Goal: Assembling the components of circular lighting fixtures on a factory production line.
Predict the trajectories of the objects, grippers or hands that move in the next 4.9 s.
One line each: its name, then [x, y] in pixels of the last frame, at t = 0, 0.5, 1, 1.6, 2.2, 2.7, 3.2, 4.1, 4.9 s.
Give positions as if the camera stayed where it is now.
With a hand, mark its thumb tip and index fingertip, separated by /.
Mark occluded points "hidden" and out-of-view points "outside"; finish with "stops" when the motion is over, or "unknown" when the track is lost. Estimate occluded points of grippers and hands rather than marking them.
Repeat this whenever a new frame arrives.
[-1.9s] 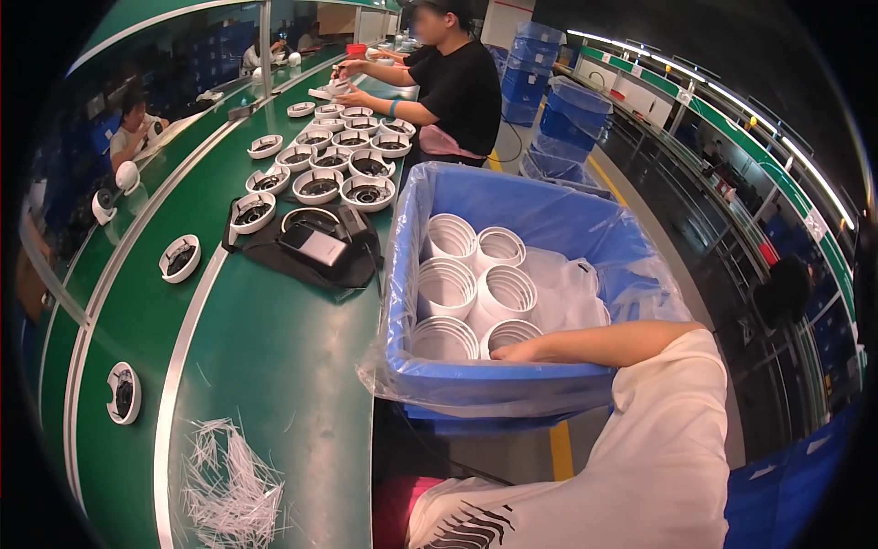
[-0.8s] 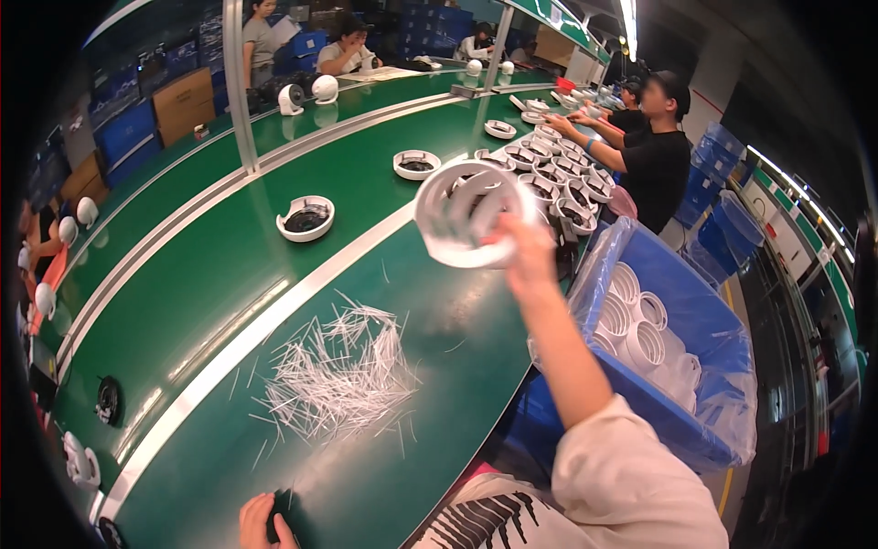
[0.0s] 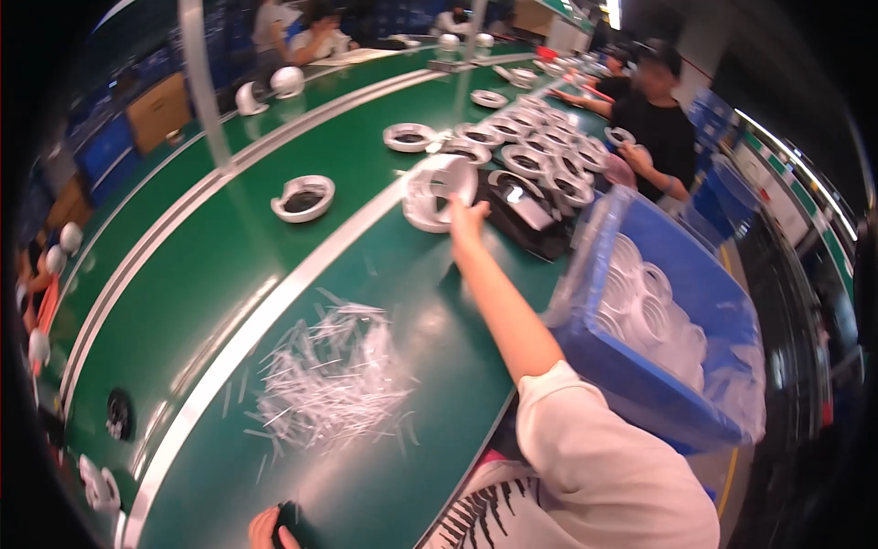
stack of white plastic rings: [650, 320] [650, 320] [639, 321] [553, 240] [498, 228] [502, 220] [495, 224] stops
black disc with circuit board: [119, 414] [119, 414] [119, 414] [119, 414] [119, 414] [119, 414] [149, 347] outside hidden
left hand: [280, 529]/[276, 516] [267, 531]/[260, 515] [265, 531]/[261, 518] [272, 532]/[263, 518] [271, 531]/[267, 519] [229, 471]/[217, 456] [172, 355]/[170, 351] outside [291, 486]/[270, 454]
right hand: [447, 195]/[480, 203] [645, 327]/[655, 303] [626, 351]/[635, 336] [589, 251]/[580, 238] [509, 237]/[540, 242] [534, 222]/[548, 226] [525, 221]/[551, 215] unknown

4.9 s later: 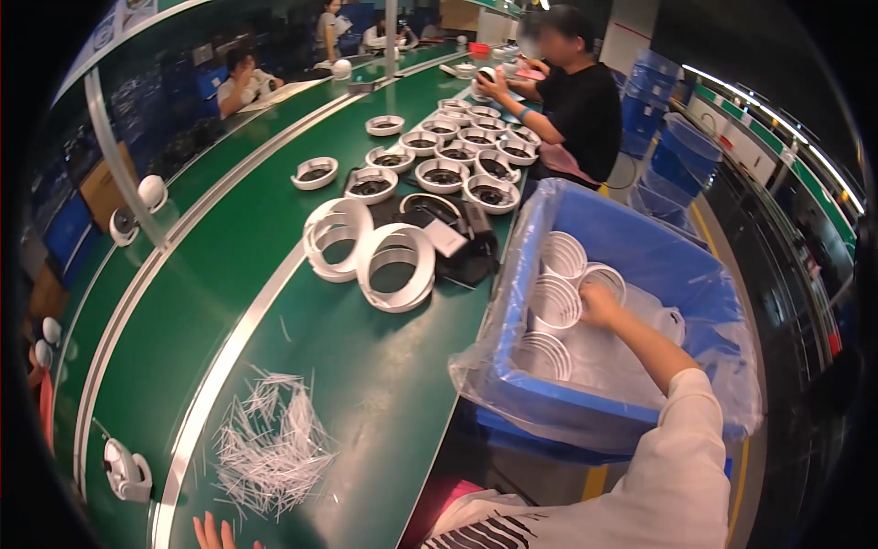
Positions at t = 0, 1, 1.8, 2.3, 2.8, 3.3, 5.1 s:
stack of white plastic rings: [601, 285] [610, 255] [448, 330] [448, 328] [458, 304] stops
stack of white plastic rings: [543, 357] [543, 357] [543, 357] [543, 357] [543, 357] [543, 357] [613, 332]
left hand: [253, 546]/[225, 522] outside/[234, 543] outside/[245, 544] outside/[247, 542] outside/[251, 539] outside/[237, 546] outside/[219, 547]
right hand: [579, 318]/[581, 299] [624, 287]/[640, 260] [464, 345]/[429, 360] [471, 347]/[436, 368] [463, 368]/[443, 358] [562, 370]/[555, 360] [587, 370]/[617, 312]

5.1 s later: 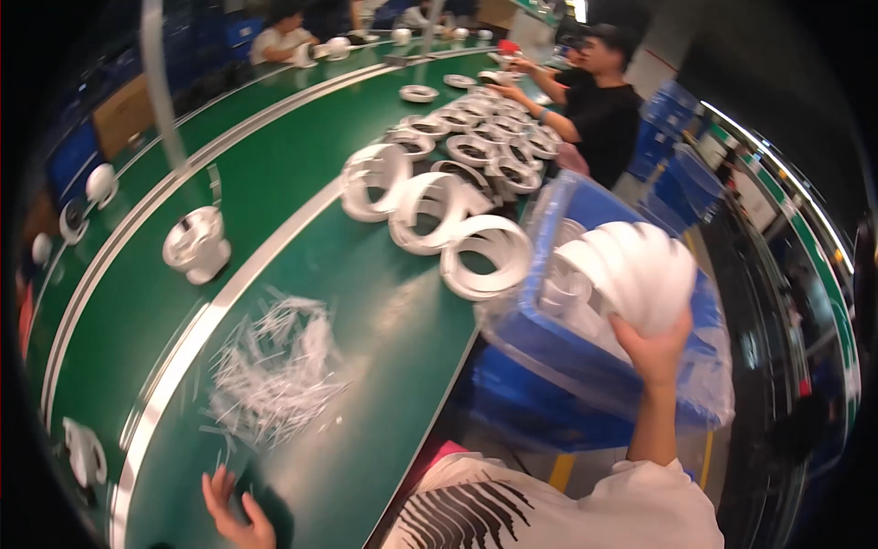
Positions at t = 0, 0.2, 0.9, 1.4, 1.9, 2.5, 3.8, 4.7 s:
stack of white plastic rings: [628, 277] [390, 277] [334, 215] [319, 214] stops
stack of white plastic rings: [562, 285] [562, 285] [562, 285] [562, 285] [552, 279] [589, 279] [380, 249] [376, 250]
left hand: [238, 506]/[200, 481] [239, 502]/[199, 478] [239, 502]/[201, 479] [235, 503]/[199, 480] [214, 492]/[180, 475] [225, 499]/[195, 476] [239, 500]/[207, 477] [120, 402]/[120, 395]
right hand: [602, 314]/[628, 273] [453, 251]/[427, 235] [345, 213]/[375, 211] [381, 315]/[379, 256] [535, 318]/[545, 301] [584, 290]/[599, 250] [409, 248]/[414, 239] [414, 463]/[414, 421]

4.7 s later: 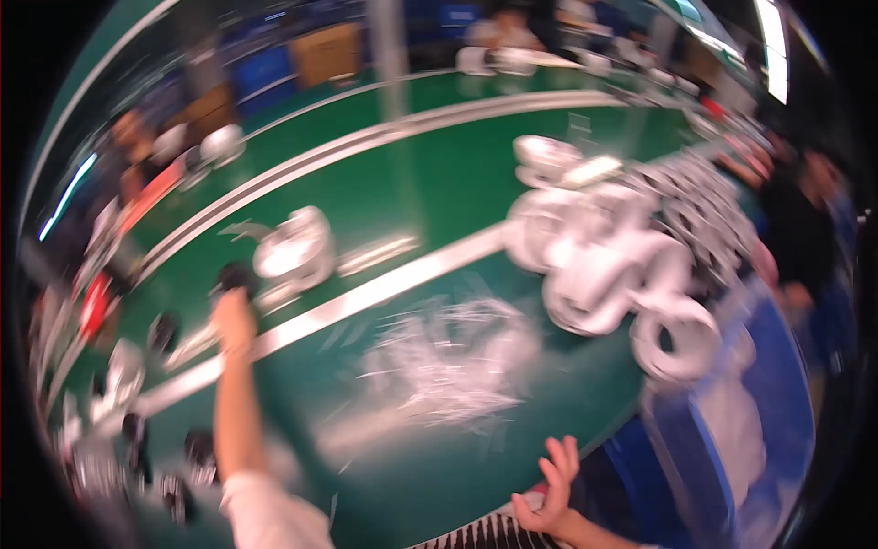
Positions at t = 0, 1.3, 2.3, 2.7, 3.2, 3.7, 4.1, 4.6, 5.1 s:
stack of white plastic rings: hidden [749, 351] [617, 353] [612, 363] [622, 364] [620, 363] [610, 367] stops
black disc with circuit board: [236, 284] hidden [221, 444] stops
black disc with circuit board: [163, 334] [163, 334] [163, 334] [163, 334] [163, 334] [163, 334] [163, 334] [163, 334] [253, 273]
left hand: [239, 300]/[242, 294] [209, 459]/[196, 439] [246, 475]/[235, 455] [294, 471]/[290, 448] [322, 471]/[324, 447] [347, 462]/[345, 445] [306, 454]/[301, 434] [257, 328]/[255, 305] [250, 281]/[251, 277]
right hand: [516, 493]/[544, 460] [719, 366]/[732, 356] [632, 382]/[638, 356] [615, 396]/[647, 375] [599, 384]/[665, 331] [591, 372]/[624, 299] [655, 398]/[665, 358] [675, 395]/[678, 389] [527, 502]/[527, 490]

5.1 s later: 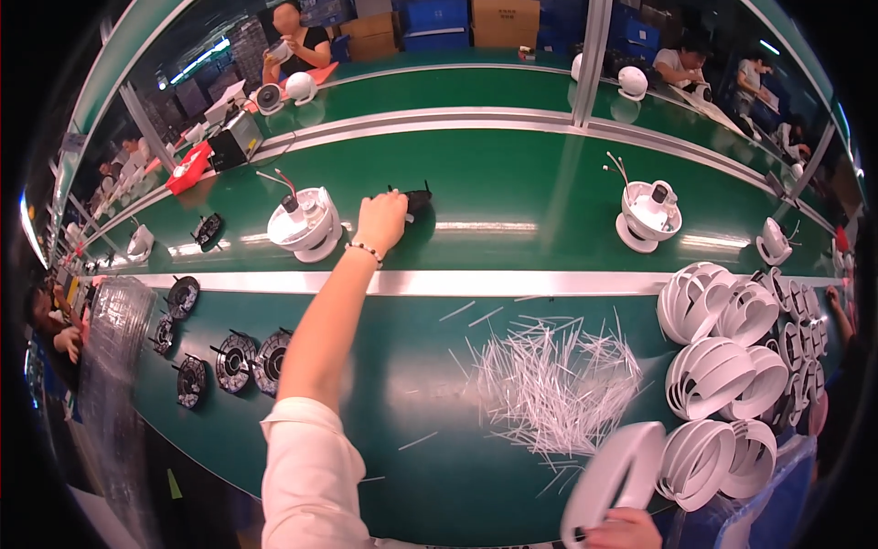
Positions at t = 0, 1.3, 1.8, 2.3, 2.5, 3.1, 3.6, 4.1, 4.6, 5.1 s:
black disc with circuit board: [409, 207] [413, 340] [429, 417] [433, 428] [435, 428] [420, 420] [401, 417] [390, 321] [408, 232] [541, 243]
white plastic ring housing: [613, 487] [451, 476] [475, 383] [443, 418] [444, 418] [426, 408] [409, 409] [391, 315] [408, 230] [542, 242]
left hand: [395, 211]/[398, 208] [404, 317]/[404, 303] [410, 426]/[451, 369] [400, 376]/[459, 374] [385, 373]/[462, 377] [384, 430]/[436, 371] [325, 408]/[398, 356] [343, 294]/[374, 287] [369, 209]/[376, 211] [392, 298]/[378, 251]
right hand: outside/[592, 546] [452, 534]/[459, 439] [439, 442]/[522, 351] [416, 472]/[480, 379] [417, 470]/[481, 378] [388, 460]/[487, 372] [404, 496]/[466, 418] [500, 502]/[544, 465] [672, 485]/[680, 478] [689, 527]/[682, 515]

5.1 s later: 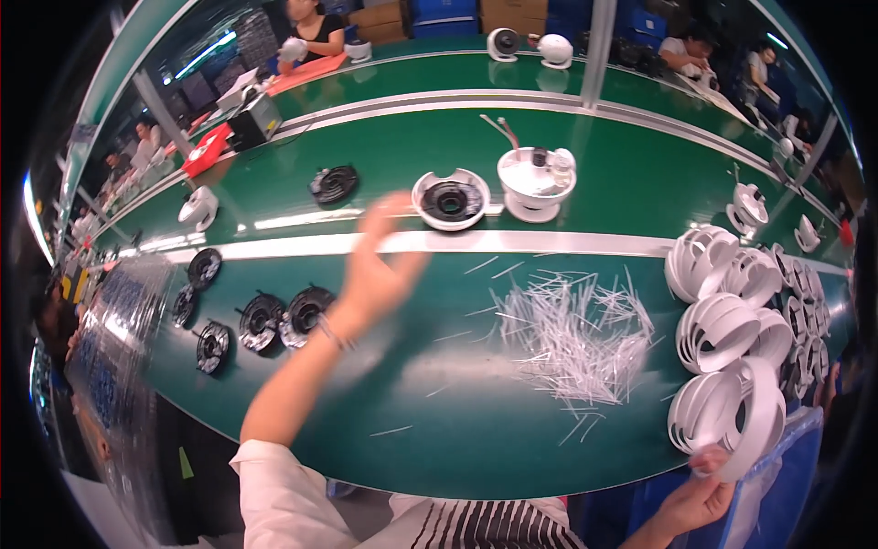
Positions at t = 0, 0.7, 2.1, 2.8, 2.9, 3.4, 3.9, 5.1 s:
black disc with circuit board: [333, 184] [333, 184] [411, 174] [461, 264] [452, 291] [458, 327] [461, 318] [479, 356]
white plastic ring housing: [742, 419] [556, 350] [636, 369] [547, 322] [515, 317] [524, 331] [537, 334] [491, 352]
left hand: [427, 246]/[415, 202] [531, 437]/[517, 417] [392, 157]/[381, 145] [446, 264]/[444, 243] [442, 282]/[440, 265] [426, 318]/[455, 291] [461, 341]/[460, 292] [428, 333]/[484, 321]
right hand: [712, 476]/[704, 466] [627, 404]/[600, 361] [696, 345]/[675, 309] [535, 356]/[582, 288] [502, 343]/[563, 289] [522, 364]/[548, 293] [543, 371]/[559, 297] [466, 411]/[545, 304]

